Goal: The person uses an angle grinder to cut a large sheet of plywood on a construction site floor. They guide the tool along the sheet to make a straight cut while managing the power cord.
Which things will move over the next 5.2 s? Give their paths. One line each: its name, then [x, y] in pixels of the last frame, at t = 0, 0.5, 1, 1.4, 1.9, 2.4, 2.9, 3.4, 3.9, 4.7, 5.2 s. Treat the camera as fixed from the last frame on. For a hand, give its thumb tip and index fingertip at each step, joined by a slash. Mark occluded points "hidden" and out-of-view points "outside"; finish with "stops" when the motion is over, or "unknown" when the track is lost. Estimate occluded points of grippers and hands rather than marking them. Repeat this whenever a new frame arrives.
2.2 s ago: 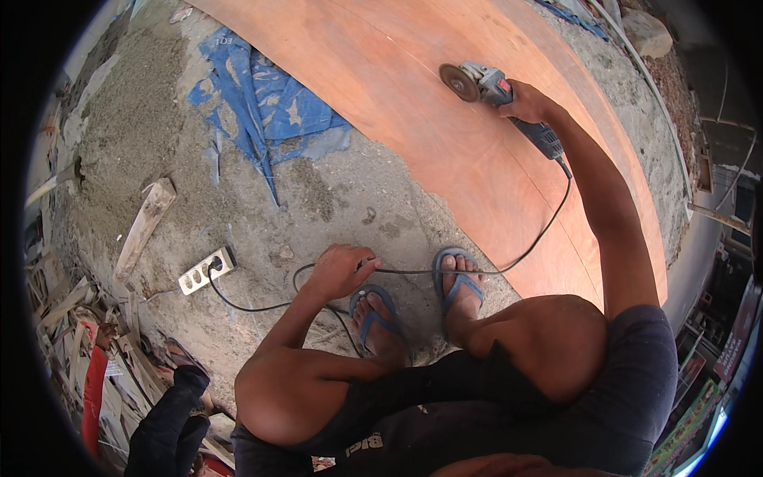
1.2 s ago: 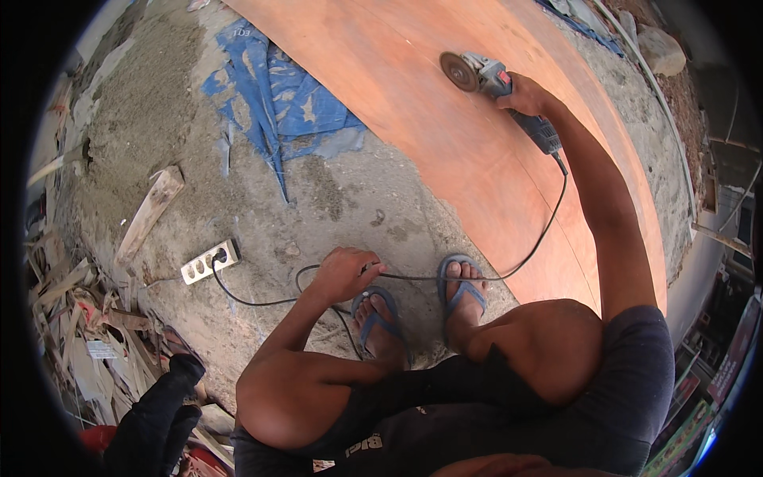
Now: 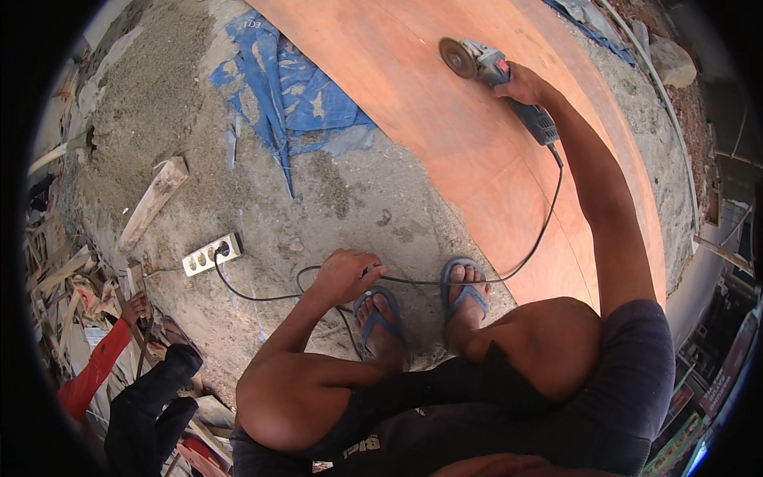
angle grinder: [495, 73] [496, 73] [512, 87] [533, 114] [539, 122] [512, 89] [498, 72] [494, 61] [486, 55] [481, 54] [473, 49]
right hand: [495, 91]/[502, 72] [496, 91]/[501, 72] [513, 107]/[519, 86] [535, 134]/[540, 113] [541, 144]/[546, 123] [515, 112]/[520, 90] [500, 91]/[501, 72] [496, 82]/[497, 61] [487, 76]/[490, 60] [483, 72]/[485, 60] [474, 68]/[478, 55]

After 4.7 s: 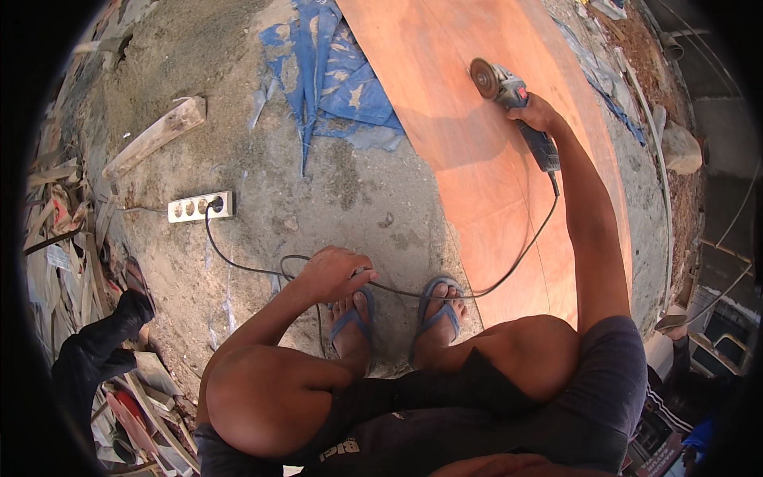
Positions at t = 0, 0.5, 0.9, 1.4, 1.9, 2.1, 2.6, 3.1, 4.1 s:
angle grinder: [514, 98] [508, 91] [509, 85] [504, 80] [503, 74] [504, 71] [501, 65] [494, 59] [486, 49]
black power cord: [408, 295] [407, 294] [405, 292] [404, 292] [402, 289] [401, 288] [401, 285] [399, 283] [401, 277]
right hand: [510, 115]/[515, 104] [504, 109]/[510, 98] [505, 103]/[509, 93] [500, 98]/[508, 91] [498, 90]/[504, 85] [498, 88]/[505, 83] [496, 80]/[502, 75] [490, 74]/[497, 69] [482, 62]/[486, 57]

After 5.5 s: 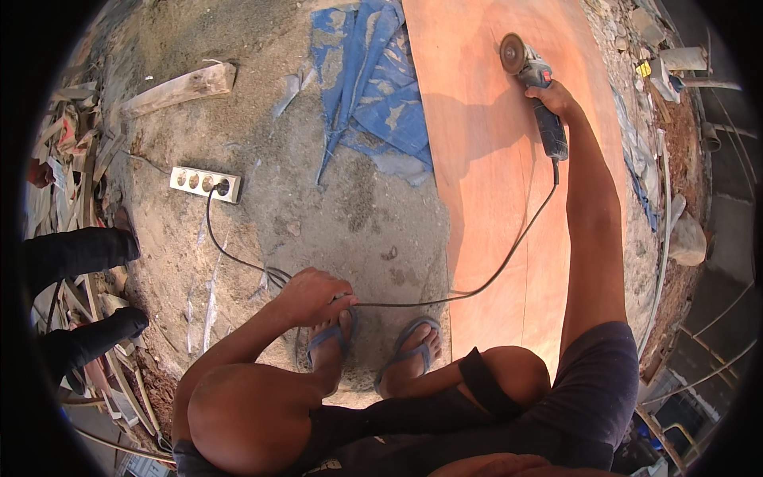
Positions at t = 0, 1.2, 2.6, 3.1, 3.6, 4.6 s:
angle grinder: [536, 81] [611, 154] [605, 172] [556, 161] [553, 160] [551, 168]
black power cord: [396, 305] [356, 148] [364, 193] [358, 143] [364, 188] [375, 192]
right hand: [526, 92]/[531, 89] [608, 143]/[605, 144] [591, 181]/[605, 181] [546, 168]/[559, 160] [542, 170]/[556, 159] [542, 179]/[557, 167]

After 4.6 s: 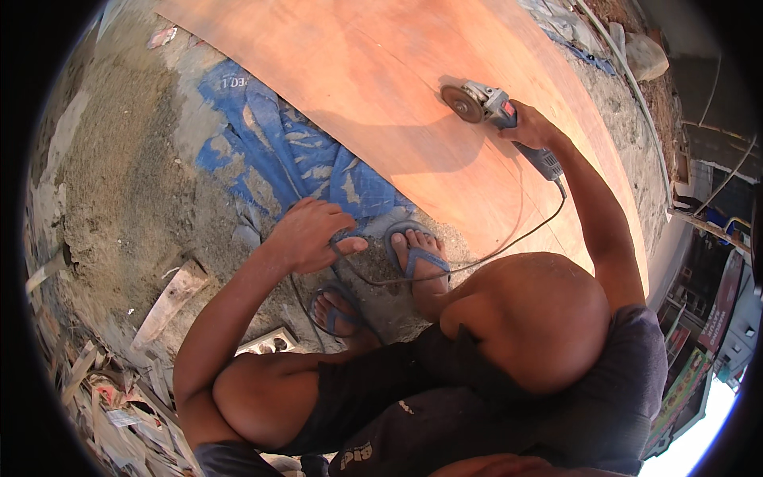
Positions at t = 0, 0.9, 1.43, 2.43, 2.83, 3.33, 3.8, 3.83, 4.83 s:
angle grinder: [501, 116] [487, 99] [479, 86] [461, 67] [456, 66] [448, 58] [444, 50] [443, 50] [429, 42]
right hand: [501, 134]/[504, 107] [488, 119]/[492, 92] [478, 103]/[479, 83] [463, 86]/[465, 66] [458, 86]/[458, 60] [449, 79]/[451, 53] [447, 70]/[448, 48] [445, 70]/[446, 48] [430, 60]/[432, 41]

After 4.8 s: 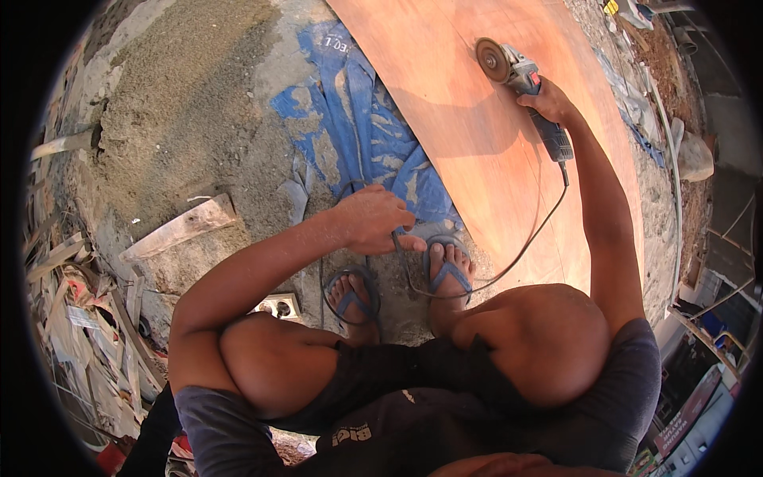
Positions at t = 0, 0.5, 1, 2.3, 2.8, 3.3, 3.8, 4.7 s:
angle grinder: [525, 83] [522, 75] [517, 67] [498, 38] [492, 29] [486, 20] [479, 12] [495, 7]
left hand: [415, 248]/[401, 228] [415, 247]/[400, 227] [415, 247]/[399, 226] [414, 267]/[396, 240] [417, 271]/[392, 244] [414, 270]/[390, 245] [418, 266]/[390, 243] [411, 256]/[390, 231]
right hand: [521, 100]/[526, 83] [517, 92]/[521, 75] [512, 83]/[517, 64] [492, 52]/[495, 42] [486, 41]/[491, 32] [478, 32]/[483, 26] [470, 24]/[475, 20] [486, 15]/[492, 13]

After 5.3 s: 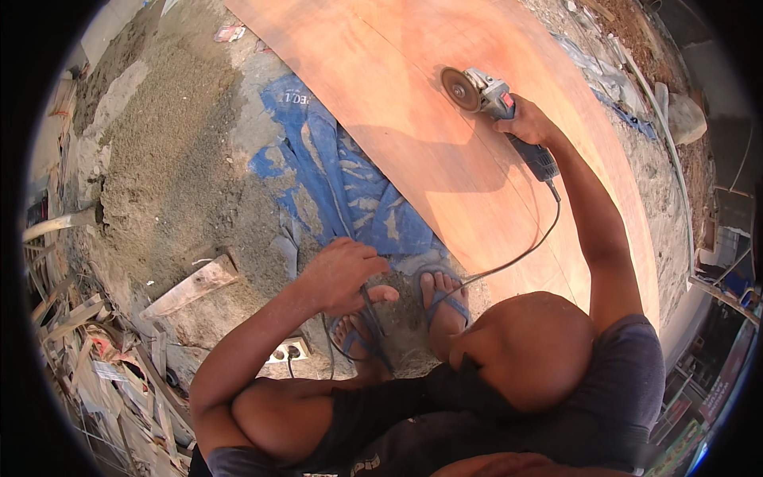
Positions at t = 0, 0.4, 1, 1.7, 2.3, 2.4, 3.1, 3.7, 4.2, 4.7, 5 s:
angle grinder: [498, 107] [497, 110] [492, 108] [479, 90] [469, 78] [466, 75] [451, 58] [438, 47] outside outside outside
black power cord: [379, 328] [378, 330] [379, 327] [382, 328] [385, 330] [385, 330] [394, 332] [400, 331] [363, 272] [125, 236] [197, 109]
left hand: [394, 298]/[380, 271] [391, 299]/[377, 274] [390, 298]/[379, 273] [393, 298]/[378, 273] [392, 299]/[379, 274] [391, 299]/[378, 275] [391, 299]/[378, 274] [392, 301]/[377, 276] [316, 224]/[297, 220] unknown
right hand: [496, 126]/[500, 102] [495, 130]/[498, 107] [492, 128]/[497, 106] [481, 109]/[483, 91] [470, 96]/[473, 78] [467, 95]/[470, 77] [453, 77]/[455, 64] [435, 64]/[443, 54] [416, 11]/[427, 7] outside outside

